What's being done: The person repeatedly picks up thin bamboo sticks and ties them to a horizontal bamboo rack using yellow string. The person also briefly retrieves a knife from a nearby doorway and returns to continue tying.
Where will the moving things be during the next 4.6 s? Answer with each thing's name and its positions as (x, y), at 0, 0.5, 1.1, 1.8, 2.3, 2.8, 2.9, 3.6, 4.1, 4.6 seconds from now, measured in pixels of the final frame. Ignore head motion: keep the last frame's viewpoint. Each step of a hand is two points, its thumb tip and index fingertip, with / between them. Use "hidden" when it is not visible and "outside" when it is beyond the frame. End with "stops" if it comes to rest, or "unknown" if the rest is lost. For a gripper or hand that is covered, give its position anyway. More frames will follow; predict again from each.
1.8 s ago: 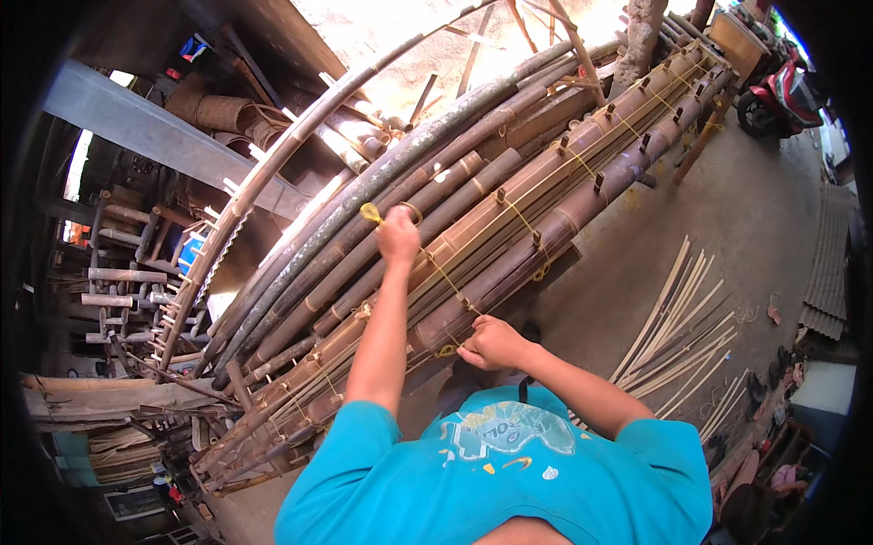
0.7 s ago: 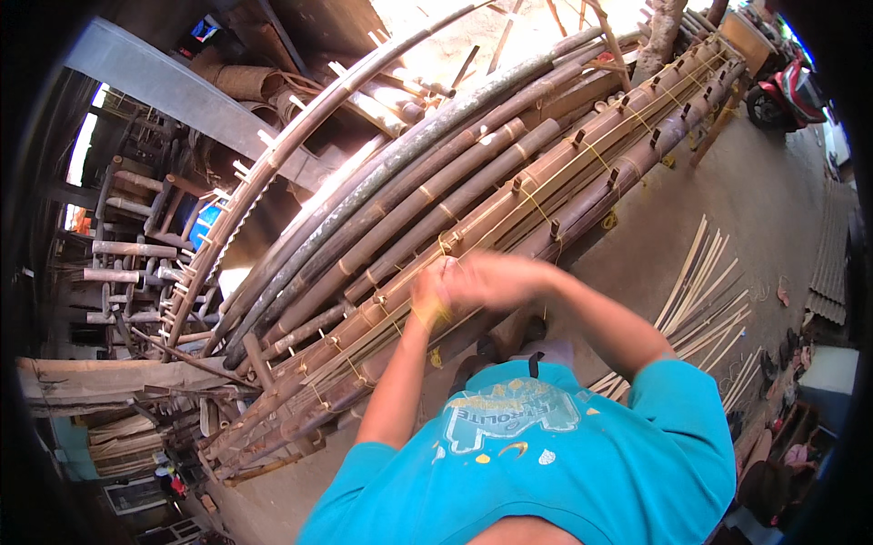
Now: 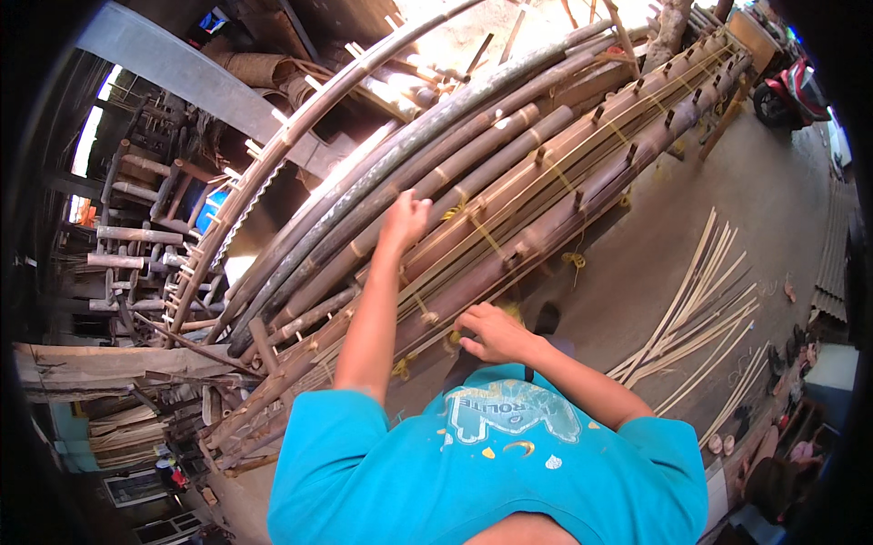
yellow string: (419, 302) (329, 322) (412, 302) (488, 238) (488, 238) (488, 238) (488, 238) (488, 238) (488, 238) hidden
yellow string: hidden (323, 381) (349, 367) (384, 346) (413, 298) (413, 298) (413, 298) (413, 298) (413, 298) hidden
yellow string: hidden hidden hidden (325, 364) (312, 332) (365, 335) (365, 339) (412, 299) stops
yellow string: hidden hidden hidden hidden hidden hidden hidden (318, 329) (336, 377) (328, 367)
left hand: (420, 202)/(412, 196) (409, 291)/(403, 279) (392, 259)/(400, 262) (367, 334)/(363, 325) (365, 325)/(368, 319) (326, 275)/(335, 276) (338, 268)/(340, 268) (334, 358)/(334, 349) (330, 360)/(336, 359) (323, 300)/(320, 293)
right hand: (466, 343)/(462, 331) (347, 292)/(366, 290) (418, 360)/(434, 363) (403, 340)/(393, 341) (317, 316)/(333, 312) (382, 403)/(402, 403) (388, 402)/(405, 399) (262, 379)/(273, 384) (328, 421)/(343, 420) (356, 420)/(360, 412)

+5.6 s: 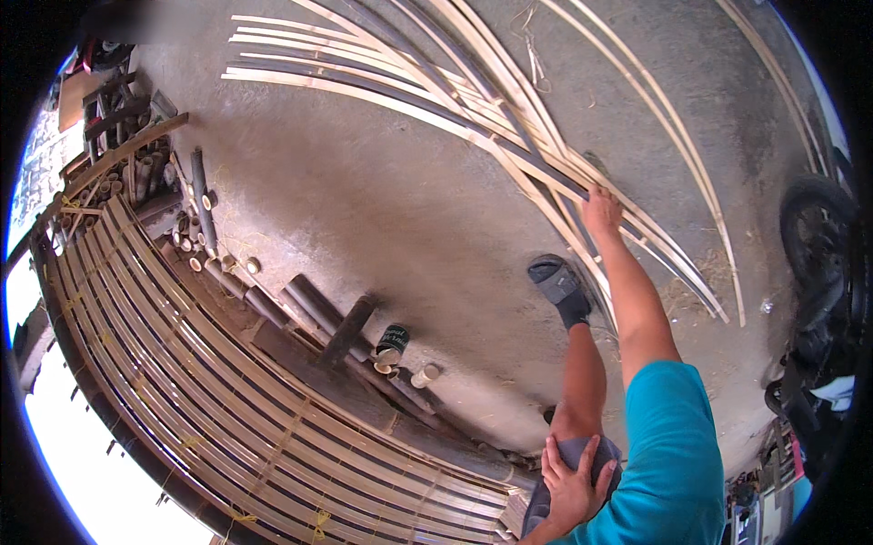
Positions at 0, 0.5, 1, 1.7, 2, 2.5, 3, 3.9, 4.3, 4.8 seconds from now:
long dark bamboo strip: (464, 123) (379, 223) hidden hidden hidden hidden hidden hidden hidden hidden
left hand: (613, 463)/(598, 435) (616, 451)/(607, 425) (536, 467)/(538, 417) outside unknown
right hand: (588, 202)/(595, 190) (543, 303)/(553, 285) unknown

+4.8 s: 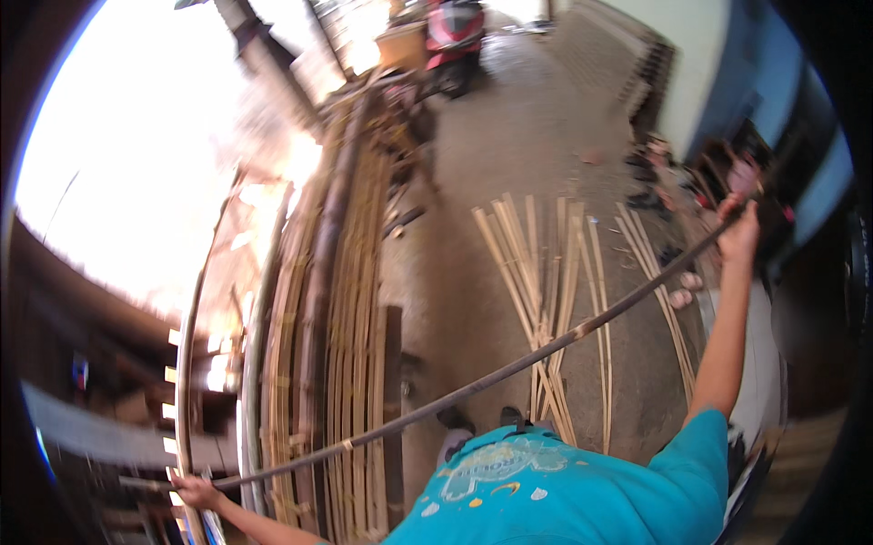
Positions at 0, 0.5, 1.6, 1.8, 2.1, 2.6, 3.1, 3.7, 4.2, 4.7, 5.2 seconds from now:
long dark bamboo strip: (477, 386) (293, 431) (272, 334) (278, 278) (286, 238) (298, 195) (306, 184) (318, 168) (321, 161) (320, 162) hidden
yellow string: hidden hidden hidden hidden (335, 119) (335, 119) (335, 119) (341, 141) (336, 86) (340, 128) (307, 132)
left hand: (170, 486)/(164, 475) outside (256, 341)/(247, 340) (279, 276)/(277, 282) (289, 273)/(292, 288) (309, 186)/(308, 191) (323, 158)/(325, 164) (331, 137)/(328, 141) stops
right hand: (745, 194)/(731, 188) (400, 65)/(407, 78) (281, 241)/(280, 242) (280, 224)/(279, 230) (299, 128)/(298, 129) (315, 142)/(315, 140) (339, 119)/(341, 121) (362, 139)/(365, 141) (348, 82)/(356, 84) (354, 123)/(355, 130) (312, 123)/(314, 132)

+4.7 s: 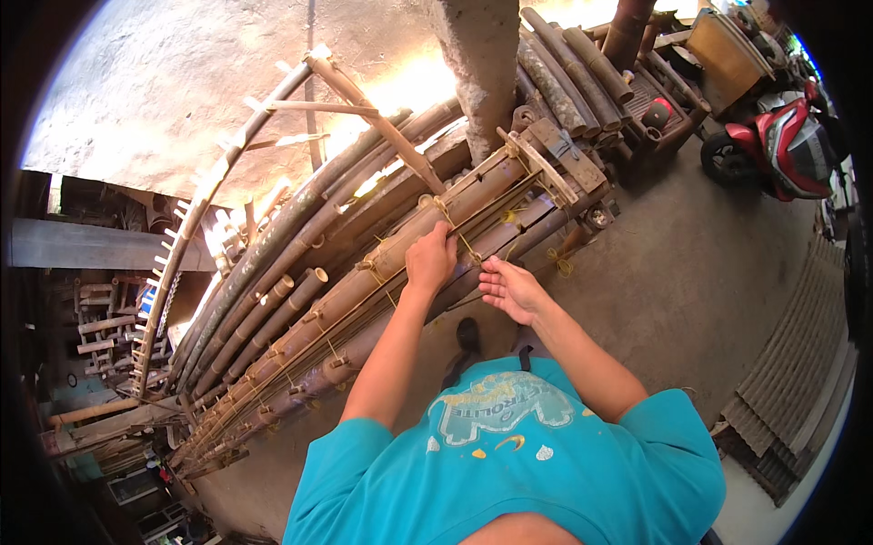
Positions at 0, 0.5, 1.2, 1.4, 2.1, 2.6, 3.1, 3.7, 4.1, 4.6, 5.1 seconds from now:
yellow string: (536, 174) (536, 174) (536, 174) (536, 174) (521, 164) (552, 192) (535, 182) (521, 178) stops
yellow string: (464, 241) (375, 231) (467, 243) (460, 241) (452, 229) stops
yellow string: (385, 289) (385, 289) (385, 289) (385, 289) (385, 289) (385, 289) (365, 291) (341, 293) (330, 316) (380, 296) (376, 291)
yellow string: (329, 342) (329, 342) (329, 342) (329, 342) (329, 342) (329, 342) (329, 342) (329, 342) (329, 342) (315, 317) (301, 290)
left hand: (455, 236)/(449, 230) (449, 236)/(445, 225) (449, 215)/(452, 218) (424, 172)/(425, 178) (527, 181)/(521, 177) (524, 180)/(522, 180) (474, 125)/(469, 129) (393, 283)/(384, 278) (382, 283)/(385, 282) (353, 220)/(356, 220) (339, 330)/(333, 317)
right hand: (496, 255)/(487, 263) (386, 241)/(391, 238) (471, 314)/(484, 317) (475, 323)/(487, 327) (484, 194)/(478, 206) (558, 244)/(569, 250) (536, 253)/(547, 254) (364, 301)/(360, 305) (347, 302)/(365, 309) (396, 365)/(400, 357) (300, 346)/(298, 355)

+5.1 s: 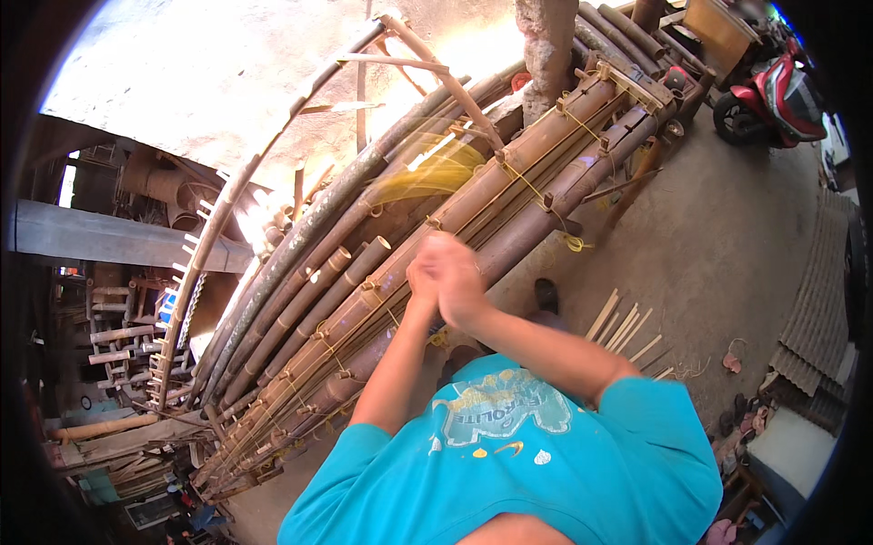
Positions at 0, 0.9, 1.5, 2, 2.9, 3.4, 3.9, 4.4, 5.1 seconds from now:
yellow string: (430, 184) (449, 250) stops
yellow string: (386, 308) (332, 299) (300, 293) (389, 313) (380, 307) stops
yellow string: (333, 354) (333, 354) (333, 354) (333, 354) (285, 313) (328, 367) (336, 357) (327, 355) (327, 355)
yellow string: hidden hidden (294, 394) (294, 394) (294, 394) (294, 394) (268, 401) (245, 407) (290, 395)
left hand: (454, 253)/(442, 242) (417, 189)/(418, 190) (392, 298)/(388, 286) (380, 293)/(385, 294) (342, 339)/(337, 330) (331, 338)/(337, 335) (319, 292)/(322, 291) (305, 373)/(300, 363) (270, 346)/(281, 346)
right hand: (437, 243)/(429, 259) (469, 326)/(479, 321) (333, 298)/(336, 309) (396, 366)/(417, 367) (301, 358)/(297, 368) (333, 401)/(352, 402) (344, 417)/(347, 412) (255, 411)/(261, 409) (310, 432)/(327, 434)

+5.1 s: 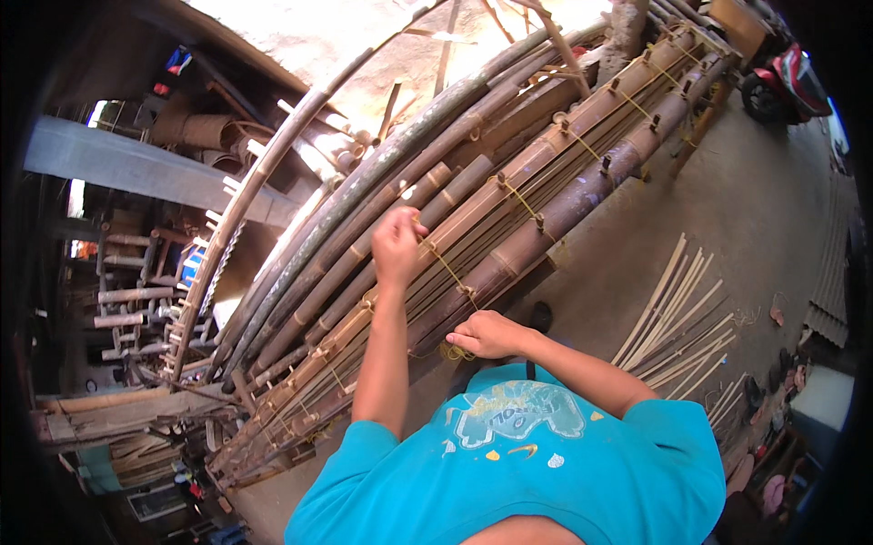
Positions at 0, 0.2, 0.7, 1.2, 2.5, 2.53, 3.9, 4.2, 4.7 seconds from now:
yellow string: (447, 268) (438, 276) (517, 202) stops
yellow string: (394, 334) (399, 334) (412, 333) (360, 356) (390, 352) (391, 353) (309, 384) (310, 396) (355, 353)
left hand: (408, 213)/(419, 217) (405, 210)/(407, 216) (391, 319)/(385, 307) (373, 314)/(378, 314) (398, 313)/(398, 292) (399, 313)/(399, 291) (309, 351)/(315, 350) (403, 418)/(406, 416) (430, 426)/(428, 424)
right hand: (455, 341)/(474, 343) (499, 300)/(486, 310) (397, 326)/(387, 338) (363, 380)/(380, 380) (407, 391)/(420, 387) (407, 391)/(421, 386) (365, 323)/(382, 346) (263, 264)/(286, 271) (331, 248)/(342, 241)

